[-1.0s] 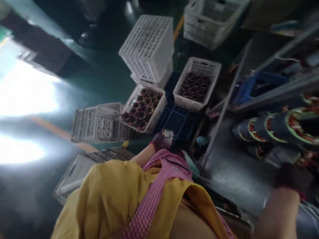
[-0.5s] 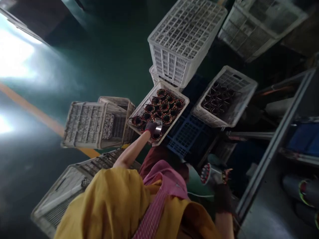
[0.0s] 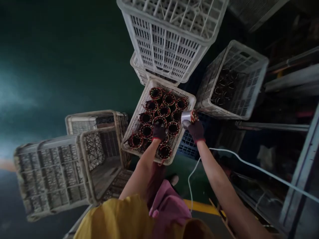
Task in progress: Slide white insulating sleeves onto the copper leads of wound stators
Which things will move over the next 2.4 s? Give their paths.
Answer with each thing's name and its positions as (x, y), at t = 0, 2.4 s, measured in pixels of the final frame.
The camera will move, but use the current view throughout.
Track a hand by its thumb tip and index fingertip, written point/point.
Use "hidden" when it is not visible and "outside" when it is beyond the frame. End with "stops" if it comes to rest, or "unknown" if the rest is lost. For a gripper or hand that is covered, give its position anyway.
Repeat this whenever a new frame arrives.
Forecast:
left hand: (166, 130)/(164, 125) outside
right hand: (184, 122)/(188, 121) outside

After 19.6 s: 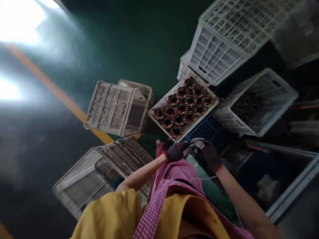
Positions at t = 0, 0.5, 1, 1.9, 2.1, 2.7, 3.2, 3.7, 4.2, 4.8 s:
dark marker pen: (192, 145) (222, 97) (213, 93) (202, 88) (201, 88) (192, 78) (196, 77) (185, 88) (194, 96) (209, 99)
left hand: (190, 156)/(193, 150) (168, 84)/(167, 85) unknown
right hand: (194, 140)/(194, 142) (218, 96)/(219, 97) unknown

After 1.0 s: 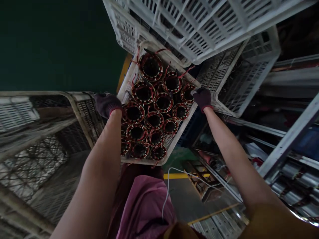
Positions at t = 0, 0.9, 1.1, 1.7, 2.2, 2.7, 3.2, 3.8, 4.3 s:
dark marker pen: (203, 98) (178, 79) (176, 80) (154, 60) (165, 64) (147, 88) (169, 102) (195, 105) (185, 111)

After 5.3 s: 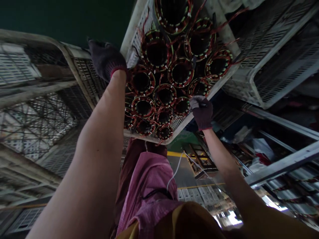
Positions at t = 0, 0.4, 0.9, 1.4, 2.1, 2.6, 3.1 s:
dark marker pen: (199, 104) (172, 95) (170, 85) (146, 81) (152, 106) (148, 114) (148, 116)
left hand: (102, 47)/(96, 42) (102, 42)/(99, 43) (106, 41)/(102, 45) (104, 41)/(104, 45) (106, 38)/(103, 44) (104, 48)/(103, 46) (103, 48)/(104, 47)
right hand: (188, 101)/(187, 100) (167, 96)/(167, 97) (160, 83)/(158, 82) (141, 81)/(143, 83) (145, 109)/(144, 108) (144, 114)/(143, 112) (144, 115)/(142, 114)

